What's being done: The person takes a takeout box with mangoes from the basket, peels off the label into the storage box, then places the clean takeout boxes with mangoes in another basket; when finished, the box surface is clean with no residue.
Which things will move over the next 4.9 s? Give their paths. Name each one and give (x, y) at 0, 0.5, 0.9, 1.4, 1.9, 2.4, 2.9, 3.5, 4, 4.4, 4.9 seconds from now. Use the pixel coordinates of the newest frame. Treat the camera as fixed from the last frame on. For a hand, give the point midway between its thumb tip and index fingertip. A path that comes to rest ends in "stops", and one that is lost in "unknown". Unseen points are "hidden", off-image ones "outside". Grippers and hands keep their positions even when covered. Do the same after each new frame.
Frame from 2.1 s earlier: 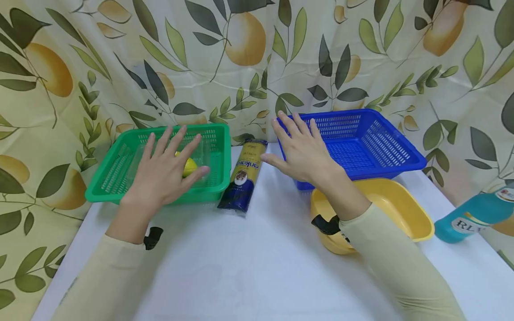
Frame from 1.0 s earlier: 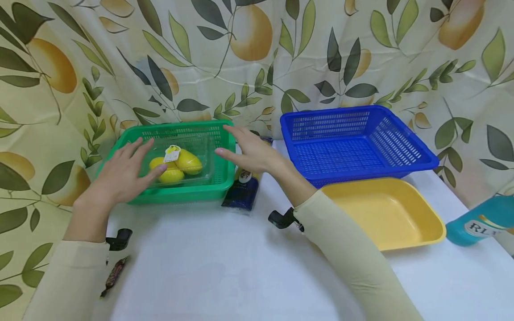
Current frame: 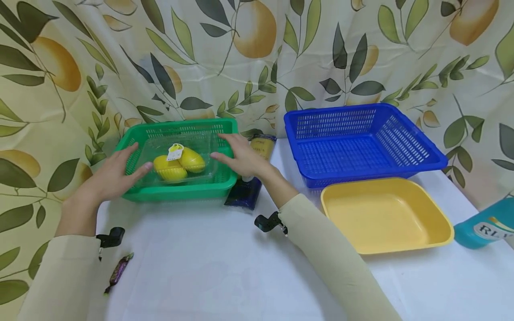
clear plastic takeout box with mangoes: (177, 157) (177, 157) (177, 157) (177, 157) (182, 156) (179, 153) (177, 148) (175, 140) (187, 142) (196, 147) (217, 160)
white and yellow sticker label: (175, 152) (175, 152) (175, 152) (175, 152) (177, 151) (175, 149) (174, 141) (170, 132) (182, 131) (190, 136) (207, 150)
left hand: (154, 154) (152, 154) (155, 155) (157, 157) (156, 155) (149, 149) (147, 139) (140, 130) (147, 128) (156, 134) (169, 148)
right hand: (225, 144) (231, 145) (233, 147) (235, 152) (235, 153) (235, 154) (235, 154) (236, 152) (249, 152) (271, 161) (293, 173)

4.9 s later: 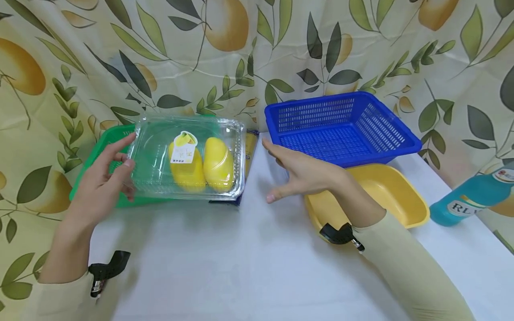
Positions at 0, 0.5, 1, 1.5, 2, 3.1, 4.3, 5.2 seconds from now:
clear plastic takeout box with mangoes: (188, 157) (213, 174) (237, 198) (248, 221) (250, 237) (244, 242) stops
white and yellow sticker label: (184, 148) (206, 165) (231, 190) (241, 211) (244, 228) (239, 235) stops
left hand: (143, 149) (166, 164) (194, 197) (206, 222) (212, 237) (215, 259) (219, 258) unknown
right hand: (272, 167) (282, 177) (300, 193) (310, 215) (308, 229) (293, 229) (254, 244) (255, 244)

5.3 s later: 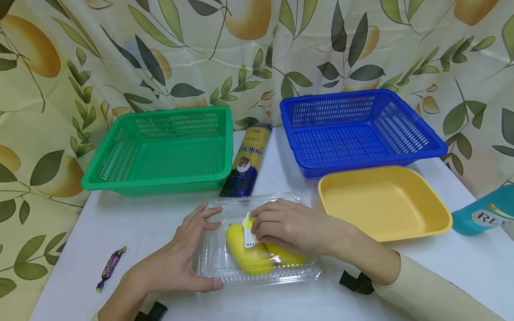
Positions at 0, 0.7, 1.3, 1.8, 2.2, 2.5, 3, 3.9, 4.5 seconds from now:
white and yellow sticker label: (250, 232) (250, 230) (249, 228) (249, 227) (249, 226) (249, 224) (256, 211) (308, 200) (360, 194)
right hand: (268, 242) (265, 233) (266, 231) (266, 229) (266, 229) (266, 227) (274, 204) (333, 201) (386, 200)

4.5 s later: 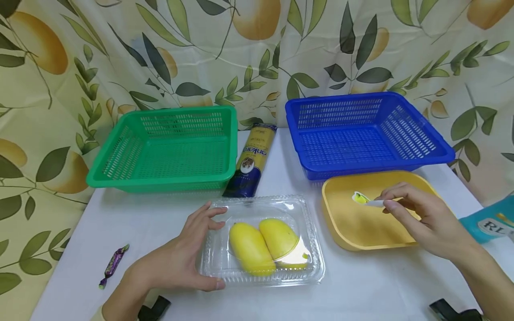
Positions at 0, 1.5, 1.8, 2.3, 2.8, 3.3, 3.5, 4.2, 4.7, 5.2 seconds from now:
white and yellow sticker label: (366, 200) (364, 213) (364, 217) (372, 223) stops
right hand: (392, 205) (388, 212) (386, 213) (386, 209) (377, 210) (358, 209) (353, 208) (329, 214) (317, 227) (314, 234)

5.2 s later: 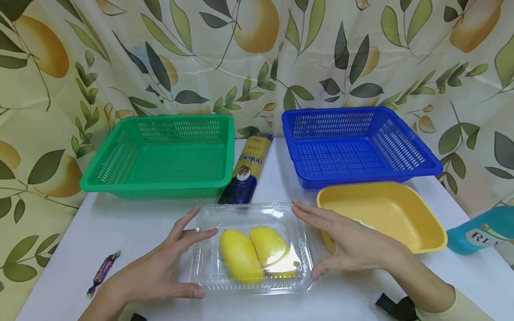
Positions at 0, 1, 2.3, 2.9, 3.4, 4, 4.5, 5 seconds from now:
clear plastic takeout box with mangoes: (252, 248) (252, 243) (269, 210) (291, 169) (313, 140) (351, 125) (354, 129) (353, 137)
left hand: (219, 257) (219, 262) (226, 230) (249, 180) (271, 155) (314, 135) (328, 139) (338, 149)
right hand: (309, 240) (312, 237) (340, 206) (358, 173) (378, 138) (409, 123) (405, 125) (396, 131)

